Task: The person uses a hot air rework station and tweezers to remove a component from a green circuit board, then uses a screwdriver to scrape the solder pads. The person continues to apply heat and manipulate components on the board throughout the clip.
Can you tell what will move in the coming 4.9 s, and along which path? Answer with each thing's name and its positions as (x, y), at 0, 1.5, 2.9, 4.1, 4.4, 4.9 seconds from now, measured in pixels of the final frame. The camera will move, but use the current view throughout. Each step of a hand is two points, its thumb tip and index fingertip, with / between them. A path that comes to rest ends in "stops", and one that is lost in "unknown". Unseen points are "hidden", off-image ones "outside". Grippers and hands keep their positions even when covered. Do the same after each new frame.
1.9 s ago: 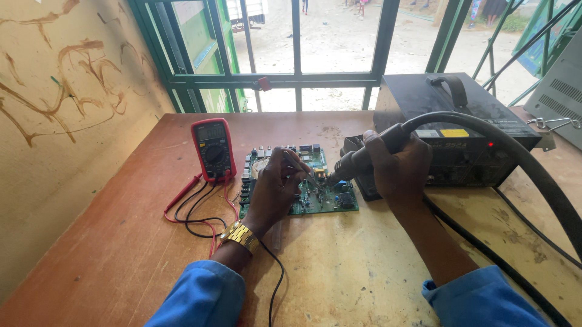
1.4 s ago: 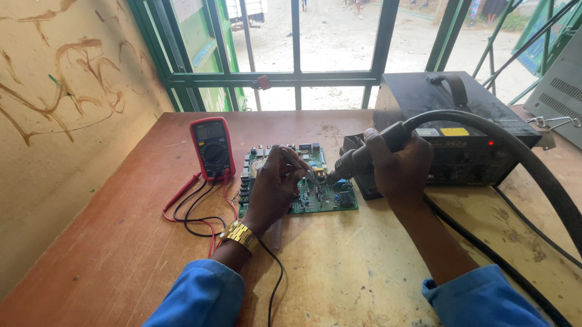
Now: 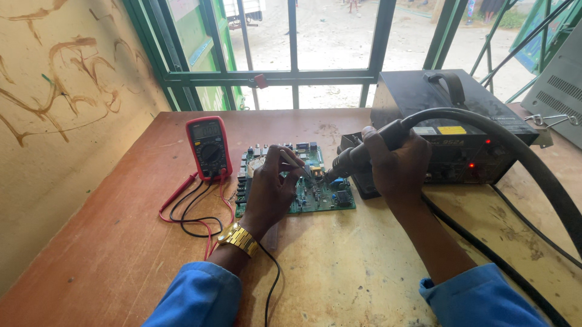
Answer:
black hot air gun: (366, 153) (365, 152) (365, 151) (365, 172) (360, 176) (368, 173)
right hand: (368, 126)/(373, 145) (369, 127)/(372, 145) (367, 128)/(370, 144) (366, 157)/(369, 165) (362, 160)/(364, 171) (372, 155)/(372, 165)

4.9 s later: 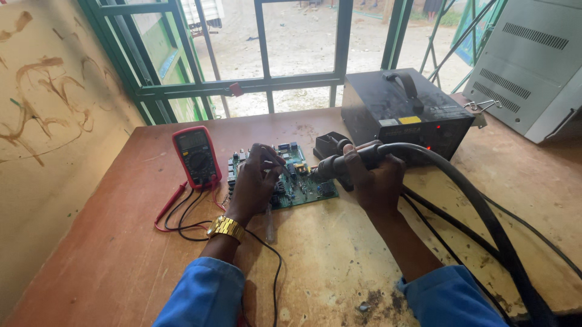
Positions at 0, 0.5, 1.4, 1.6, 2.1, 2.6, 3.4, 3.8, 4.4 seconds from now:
metal tweezers: (277, 163) (280, 164) (281, 160) (280, 160) (278, 160) (290, 165) stops
left hand: (280, 167)/(275, 155) (281, 168)/(276, 154) (287, 169)/(283, 156) (286, 168)/(282, 156) (284, 167)/(280, 154) (294, 170)/(293, 157) (289, 170)/(287, 156) (289, 173)/(288, 159) (291, 173)/(290, 160)

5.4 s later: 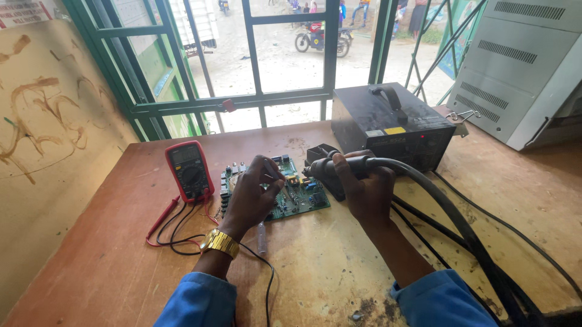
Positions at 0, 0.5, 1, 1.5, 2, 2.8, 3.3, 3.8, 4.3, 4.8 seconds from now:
black hot air gun: (336, 167) (337, 167) (336, 165) (340, 159) (339, 155) (343, 177) (369, 155) (471, 122) (468, 115) (466, 121)
left hand: (280, 183)/(279, 170) (282, 184)/(280, 170) (284, 183)/(282, 169) (282, 179)/(278, 164) (279, 171)/(272, 158) (283, 168)/(275, 160) (281, 165)/(277, 160) (278, 165)/(275, 162) (280, 166)/(278, 164) (273, 166)/(271, 162)
right hand: (337, 156)/(342, 161) (336, 156)/(342, 161) (337, 155)/(343, 160) (337, 154)/(346, 151) (339, 154)/(346, 146) (342, 168)/(344, 171) (381, 159)/(384, 155) (484, 138)/(485, 137) (481, 124)/(476, 125) (424, 131)/(423, 137)

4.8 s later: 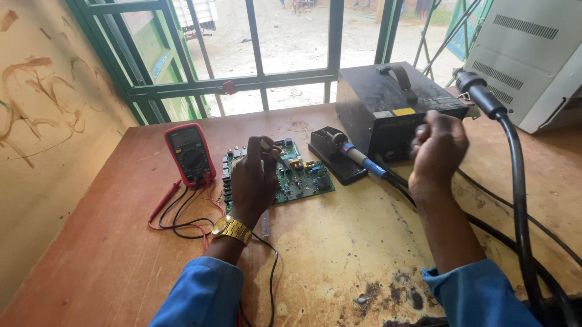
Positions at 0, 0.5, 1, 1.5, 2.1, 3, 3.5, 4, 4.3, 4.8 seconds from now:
black hot air gun: (480, 94) (480, 94) (480, 94) (480, 94) (481, 162) (472, 97) stops
metal tweezers: (275, 154) (263, 151) (263, 152) (278, 156) (281, 157) (277, 156) (274, 156) (265, 150) (255, 144) (249, 148)
clear-handled screwdriver: (265, 217) (265, 217) (265, 217) (265, 217) (265, 217) (265, 217) (265, 217) (265, 217) (262, 201) (304, 165)
left hand: (274, 150)/(271, 145) (258, 145)/(257, 138) (259, 147)/(258, 141) (279, 152)/(275, 147) (282, 158)/(282, 148) (278, 155)/(278, 152) (277, 154)/(275, 151) (268, 151)/(268, 142) (258, 144)/(255, 134) (249, 145)/(247, 135)
right hand: (432, 112)/(432, 119) (280, 201)/(264, 195) (285, 195)/(278, 191) (299, 173)/(300, 173) (425, 150)/(437, 149) (469, 127)/(483, 114) (475, 144)/(477, 117) (333, 158)/(323, 149) (278, 220)/(249, 218) (298, 167)/(300, 164)

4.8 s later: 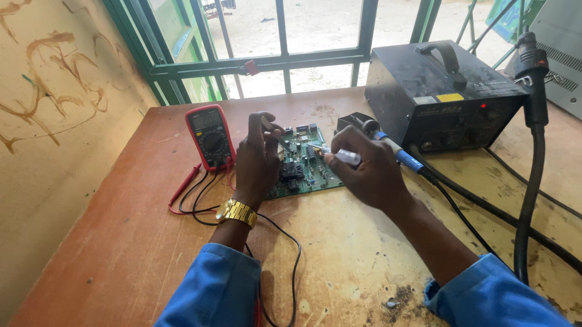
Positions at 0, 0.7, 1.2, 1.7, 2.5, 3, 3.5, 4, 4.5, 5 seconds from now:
metal tweezers: (276, 134) (283, 146) (289, 154) (282, 141) (283, 135) (284, 134) (262, 130) (264, 145) (281, 133) (298, 136)
clear-handled screwdriver: (335, 153) (344, 144) (337, 143) (340, 150) (341, 157) (343, 157) (337, 155) (327, 158) stops
green circuit board: (296, 163) (305, 168) (306, 190) stops
small white flux container: hidden hidden (276, 178) (276, 178) (276, 178) (276, 178) (276, 178) (273, 175) (289, 155) (297, 148)
left hand: (275, 130)/(274, 119) (282, 139)/(284, 130) (294, 152)/(296, 144) (284, 136)/(285, 128) (283, 132)/(283, 118) (285, 129)/(282, 115) (259, 120)/(263, 110) (288, 198)/(262, 152) (292, 172)/(285, 141) (281, 160)/(295, 139)
right hand: (328, 157)/(332, 153) (342, 139)/(341, 138) (338, 134)/(337, 140) (337, 145)/(337, 145) (338, 154)/(338, 151) (342, 151)/(343, 146) (335, 147)/(336, 148) (328, 147)/(327, 151) (316, 154)/(311, 150) (319, 154)/(320, 155)

